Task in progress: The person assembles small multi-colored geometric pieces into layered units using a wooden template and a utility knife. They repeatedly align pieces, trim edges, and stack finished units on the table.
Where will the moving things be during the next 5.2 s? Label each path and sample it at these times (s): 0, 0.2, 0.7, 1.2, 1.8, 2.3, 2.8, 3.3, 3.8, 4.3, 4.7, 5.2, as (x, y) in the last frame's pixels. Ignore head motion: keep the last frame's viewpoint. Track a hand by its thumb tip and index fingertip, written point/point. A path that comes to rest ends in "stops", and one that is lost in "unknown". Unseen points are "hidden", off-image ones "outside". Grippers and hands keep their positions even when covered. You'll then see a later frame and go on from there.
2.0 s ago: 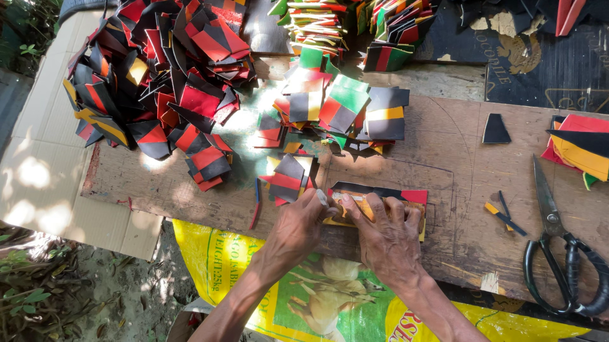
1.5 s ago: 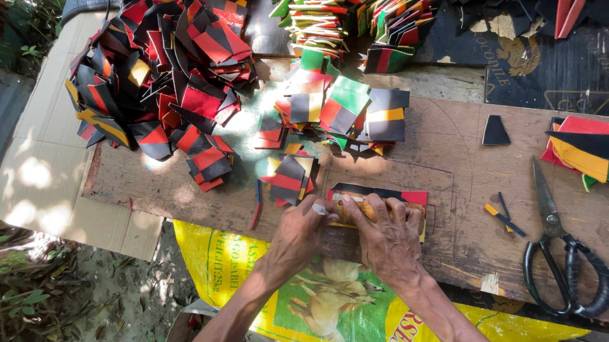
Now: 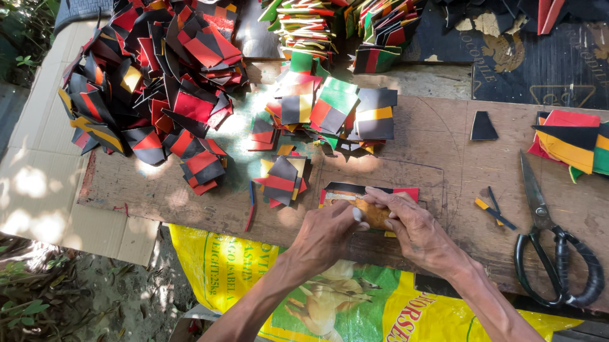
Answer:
orange-brown wooden template: (369, 213) (352, 206) (352, 205) (366, 208) (385, 232) (495, 241) (479, 241) (487, 242) stops
clear pen: (358, 216) (395, 224) (382, 213) (271, 198) (256, 237) (299, 205) (300, 199) (304, 188) stops
multicolored patchwork strip: (371, 195) (371, 195) (371, 195) (371, 195) (371, 195) (371, 195) (371, 195) (375, 214) (378, 209) (376, 209) (420, 203) outside
left hand: (362, 231)/(361, 220) (378, 238)/(396, 211) (386, 226)/(400, 210) (296, 212)/(304, 214) (270, 242)/(277, 246) (302, 237)/(292, 236) (296, 223)/(281, 220) (360, 199)/(353, 183) (368, 195)/(365, 182) (367, 193)/(366, 187) (404, 186)/(412, 163) outside
right hand: (395, 223)/(371, 188) (402, 226)/(371, 187) (406, 222)/(372, 188) (380, 230)/(370, 192) (394, 242)/(391, 228) (490, 255)/(507, 223) (483, 255)/(503, 223) (392, 208)/(396, 183) (394, 201)/(400, 186) (392, 199)/(399, 187) (439, 198)/(447, 170) outside

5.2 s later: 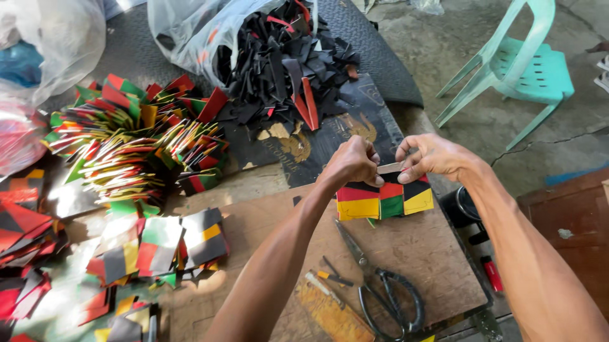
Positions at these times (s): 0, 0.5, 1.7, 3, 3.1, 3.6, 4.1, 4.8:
multicolored patchwork strip: (385, 196) (384, 194) (378, 183) stops
green, red and black piece: hidden hidden (142, 250) (142, 250) (144, 248) (186, 277) (221, 329) (238, 320)
left hand: (378, 182)/(371, 166) (375, 179)/(371, 169) outside outside outside outside outside/(180, 335) (176, 338)/(155, 324)
right hand: (401, 182)/(398, 161) (396, 184)/(396, 165) outside/(166, 334) (176, 250)/(177, 228) (170, 258)/(173, 224) (207, 261)/(204, 248) outside/(229, 293) outside/(241, 285)

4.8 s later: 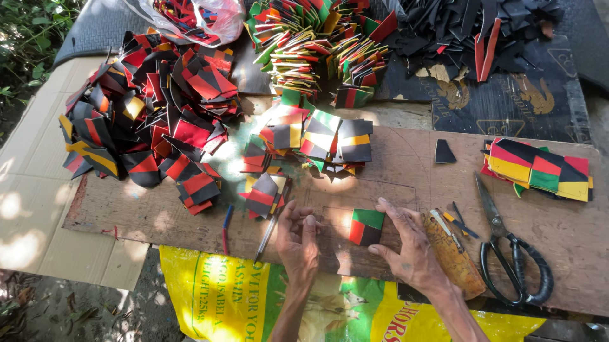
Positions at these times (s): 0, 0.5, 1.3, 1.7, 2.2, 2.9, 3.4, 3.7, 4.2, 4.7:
black piece with yellow stripe: (355, 141) (355, 141) (355, 141) (355, 141) (355, 141) (369, 141) (366, 154) (375, 143) (434, 174) (426, 208)
red and black piece: hidden hidden hidden hidden hidden hidden (355, 166) (366, 174) (384, 193) (386, 156)
left hand: (310, 219)/(296, 203) (343, 242)/(346, 214) (312, 159)/(312, 132) (322, 126)/(323, 94) (302, 109)/(310, 92) (330, 152)/(335, 130) (340, 131)/(360, 140) (355, 133)/(361, 133) (374, 188)/(377, 184) (380, 160)/(393, 144)
right hand: (370, 254)/(382, 201) (375, 256)/(382, 203) (383, 188)/(385, 170) (391, 216)/(392, 198) (382, 154)/(384, 136) (377, 134)/(388, 122) (372, 148)/(385, 139) (384, 135)/(396, 125) (437, 165)/(446, 152) (444, 203)/(442, 188)

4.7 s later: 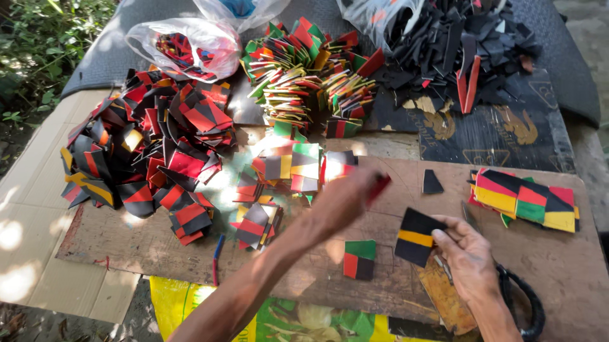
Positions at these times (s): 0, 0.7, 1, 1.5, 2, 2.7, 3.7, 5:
green, red and black piece: (359, 259) (357, 254) (356, 254) (355, 253) (343, 245) (350, 253) (362, 255) (348, 252)
black piece with yellow stripe: (418, 237) (389, 260) (386, 261) (385, 260) (401, 259) (388, 265) (388, 255) (388, 255)
red and black piece: (377, 186) (347, 170) stops
black, yellow and orange piece: (278, 161) (278, 161) (278, 161) (278, 161) (278, 161) (278, 161) (278, 161) (314, 248)
left hand: (370, 191)/(382, 175) (354, 279)/(352, 232) (350, 278)/(349, 234) (349, 280)/(352, 234) (336, 275)/(334, 228) (342, 277)/(346, 232) (258, 174)/(249, 164) (312, 230)/(312, 225)
right hand: (435, 233)/(432, 218) (390, 295)/(398, 236) (390, 296)/(407, 236) (391, 294)/(409, 238) (401, 290)/(419, 232) (388, 295)/(403, 238) (411, 283)/(421, 268) (344, 277)/(340, 247)

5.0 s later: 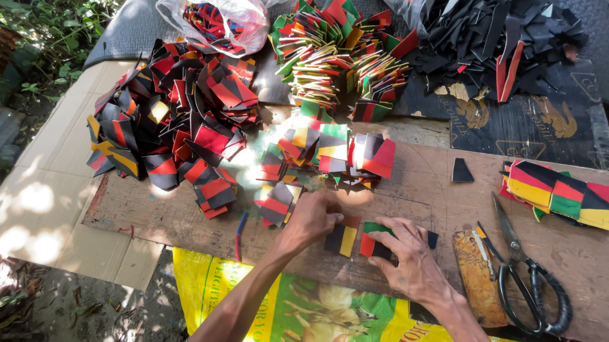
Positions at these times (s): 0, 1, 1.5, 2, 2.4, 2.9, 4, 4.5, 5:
orange-brown wooden template: (479, 276) (479, 276) (479, 276) (479, 276) (479, 276) (479, 276) (451, 255) (376, 233) (385, 240)
green, red and black piece: (377, 241) (380, 241) (387, 242) (389, 247) stops
black piece with yellow stripe: (428, 241) (414, 249) (412, 248) (413, 251) (410, 250) (411, 251) (412, 250) (420, 249) (422, 252)
black, yellow and orange piece: (342, 236) hidden hidden (359, 244) stops
left hand: (340, 217)/(341, 212) (366, 262)/(378, 239) (374, 265)/(383, 241) (329, 266)/(323, 244) (332, 269)/(327, 249) (326, 267)/(326, 250) (380, 244)/(378, 218) (344, 232)/(340, 208) (353, 236)/(356, 215)
right hand: (373, 266)/(371, 236) (413, 279)/(415, 238) (409, 277)/(411, 238) (424, 278)/(433, 253) (423, 276)/(430, 255) (425, 274)/(428, 258) (448, 262)/(447, 234) (437, 253)/(436, 238) (432, 252)/(428, 240)

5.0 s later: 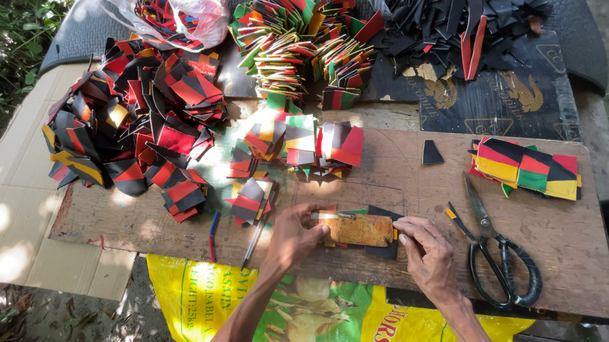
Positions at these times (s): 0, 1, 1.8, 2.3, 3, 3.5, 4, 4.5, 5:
orange-brown wooden template: (354, 229) (356, 229) (318, 207) (303, 208) (290, 217) (352, 208) (318, 201) (360, 236) (403, 235)
black piece with yellow stripe: (388, 237) (386, 240) (404, 231) (409, 244) stops
left hand: (326, 227)/(327, 206) (329, 228)/(319, 208) (290, 219)/(285, 204) (270, 222)/(268, 207) (261, 227)/(258, 211) (317, 207)/(317, 192) (282, 208)/(278, 192) (321, 228)/(319, 215) (352, 235)/(351, 217)
right hand: (403, 236)/(398, 224) (400, 237)/(393, 224) (418, 229)/(426, 222) (365, 264)/(372, 220) (423, 255)/(438, 219) (403, 253)/(417, 210) (408, 250)/(405, 247) (413, 242)/(420, 209) (421, 241)/(425, 218)

